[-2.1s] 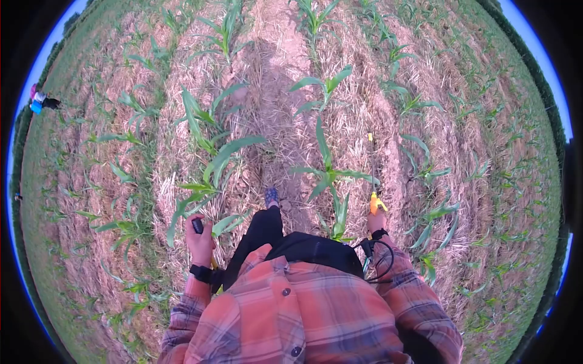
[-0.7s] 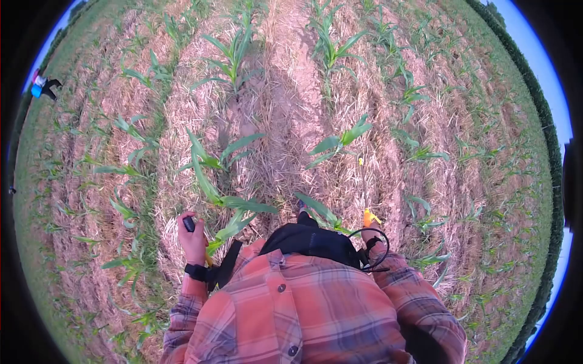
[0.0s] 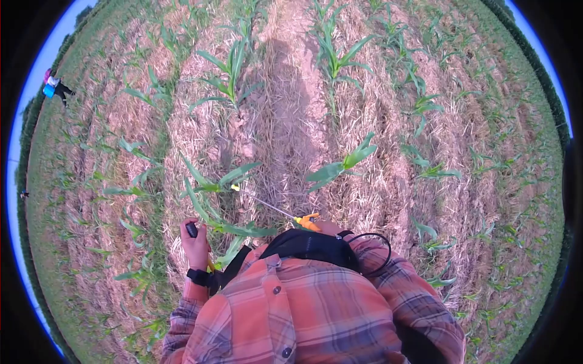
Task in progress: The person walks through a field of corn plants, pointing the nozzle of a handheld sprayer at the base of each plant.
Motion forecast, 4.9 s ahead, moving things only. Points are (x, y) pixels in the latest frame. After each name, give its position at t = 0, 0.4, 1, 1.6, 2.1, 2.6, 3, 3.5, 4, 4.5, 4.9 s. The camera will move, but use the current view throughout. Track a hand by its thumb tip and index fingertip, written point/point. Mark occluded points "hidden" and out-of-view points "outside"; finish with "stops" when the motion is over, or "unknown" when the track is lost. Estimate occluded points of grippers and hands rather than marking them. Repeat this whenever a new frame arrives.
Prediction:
sprayer wand with orange grip and yellow nozzle: (304, 222) (340, 193) (370, 158) (297, 141) (331, 105) (326, 80) (304, 71) (341, 62) (337, 51) (290, 33) (300, 32)
sprayer pump lever with black grip: (192, 230) (202, 206) (204, 141) (183, 102) (214, 85) (201, 44) (215, 30) (242, 46) (221, 14) (230, 20) (233, 1)
left hand: (204, 226)/(196, 222) (214, 202)/(207, 198) (215, 138)/(210, 134) (193, 100)/(188, 96) (221, 85)/(218, 83) (210, 44)/(202, 40) (224, 30)/(217, 28) (247, 47)/(245, 45) (228, 14)/(224, 12) (235, 20)/(232, 18) (238, 2)/outside
right hand: (312, 234)/(313, 228) (341, 204)/(344, 203) (367, 168)/(371, 169) (306, 147)/(304, 146) (330, 111)/(334, 114) (326, 85)/(329, 87) (313, 75)/(312, 77) (341, 67)/(344, 69) (335, 54)/(340, 57) (297, 33)/(296, 36) (305, 33)/(305, 35)

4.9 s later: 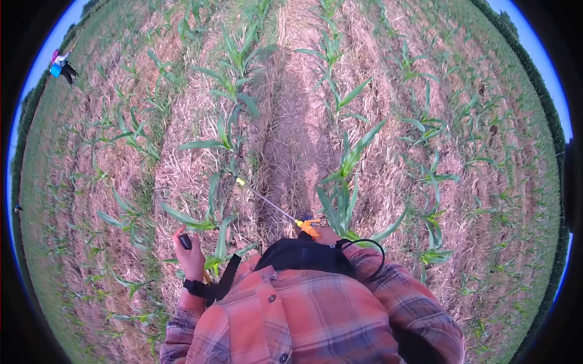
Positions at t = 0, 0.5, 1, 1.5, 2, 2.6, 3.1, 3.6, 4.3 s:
sprayer wand with orange grip and yellow nozzle: (305, 227) (377, 192) (374, 177) (302, 143) (324, 118) (369, 104) (312, 84) (326, 67) (363, 59)
sprayer pump lever with black grip: (186, 242) (219, 199) (232, 155) (190, 105) (215, 107) (211, 68) (229, 58) (245, 45) outside
left hand: (195, 238)/(185, 230) (230, 197)/(223, 189) (240, 153)/(234, 148) (202, 103)/(196, 98) (221, 107)/(218, 103) (218, 68)/(215, 65) (235, 58)/(231, 55) (251, 46)/(248, 43) outside
right hand: (311, 239)/(311, 234) (374, 202)/(377, 203) (370, 186)/(374, 189) (312, 151)/(310, 149) (325, 125)/(328, 125) (364, 111)/(369, 114) (322, 88)/(321, 88) (331, 72)/(330, 73) (360, 62)/(363, 65)

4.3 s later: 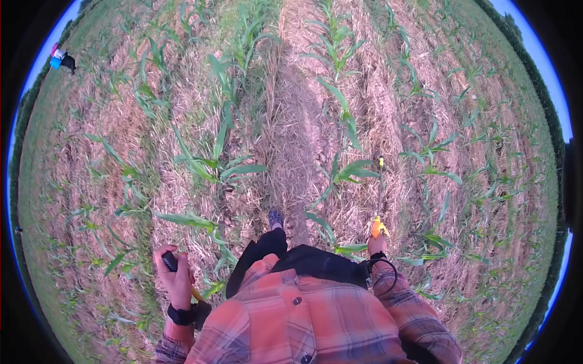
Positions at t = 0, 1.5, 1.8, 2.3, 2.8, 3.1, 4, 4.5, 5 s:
sprayer wand with orange grip and yellow nozzle: (377, 226) (368, 139) (386, 139) (335, 103) (298, 93) (316, 72) (359, 61) (316, 44) (321, 26)
sprayer pump lever with black grip: (170, 262) (229, 116) (213, 87) (227, 75) (206, 53) (225, 51) (256, 16) (259, 6) (255, 3)
left hand: (186, 252)/(177, 246) (237, 116)/(233, 112) (227, 88)/(218, 79) (234, 74)/(229, 72) (215, 52)/(210, 49) (228, 51)/(225, 48) (262, 17)/(260, 14) (265, 7)/(262, 5) (260, 4)/(258, 2)
right hand: (370, 236)/(375, 236) (365, 148)/(368, 149) (382, 148)/(386, 150) (335, 111)/(339, 112) (308, 95)/(304, 99) (320, 77)/(321, 78) (358, 64)/(361, 67) (323, 45)/(323, 48) (322, 28)/(323, 31)

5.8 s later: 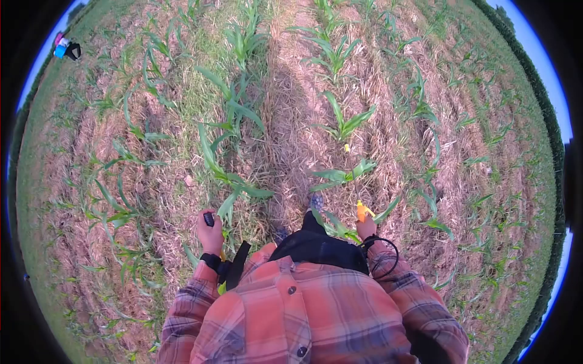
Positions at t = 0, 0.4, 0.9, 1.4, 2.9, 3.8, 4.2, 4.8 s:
sprayer wand with orange grip and yellow nozzle: (362, 210) (314, 199) (338, 163) (387, 149) (342, 69) (357, 54) (321, 44) (311, 30)
sprayer pump lever with black grip: (209, 219) (212, 203) (237, 167) (235, 135) (255, 50) (257, 21) (253, 17) (247, 7)
left hand: (216, 218)/(211, 214) (222, 201)/(217, 197) (244, 165)/(240, 161) (245, 134)/(239, 127) (261, 51)/(258, 48) (263, 22)/(261, 20) (259, 17)/(256, 16) (251, 7)/(249, 5)
right hand: (358, 219)/(361, 220) (323, 209)/(325, 206) (343, 173)/(341, 170) (384, 156)/(386, 158) (344, 74)/(345, 76) (357, 57)/(361, 60) (326, 45)/(328, 48) (315, 31)/(316, 33)

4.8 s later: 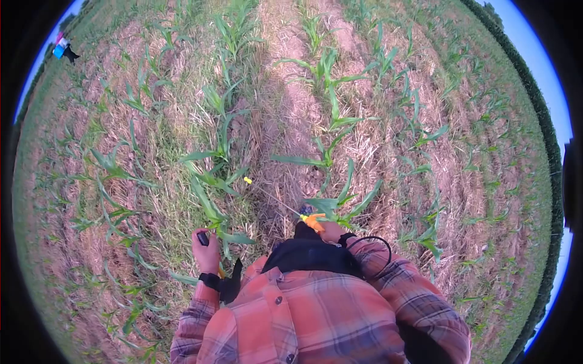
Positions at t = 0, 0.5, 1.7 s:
sprayer wand with orange grip and yellow nozzle: (311, 221) (374, 189) (298, 132)
sprayer pump lever with black grip: (203, 239) (221, 185) (181, 90)
left hand: (210, 234)/(205, 232) (233, 184)/(227, 178) (195, 88)/(189, 85)
right hand: (317, 231)/(317, 227) (373, 199)/(375, 198) (310, 133)/(310, 137)

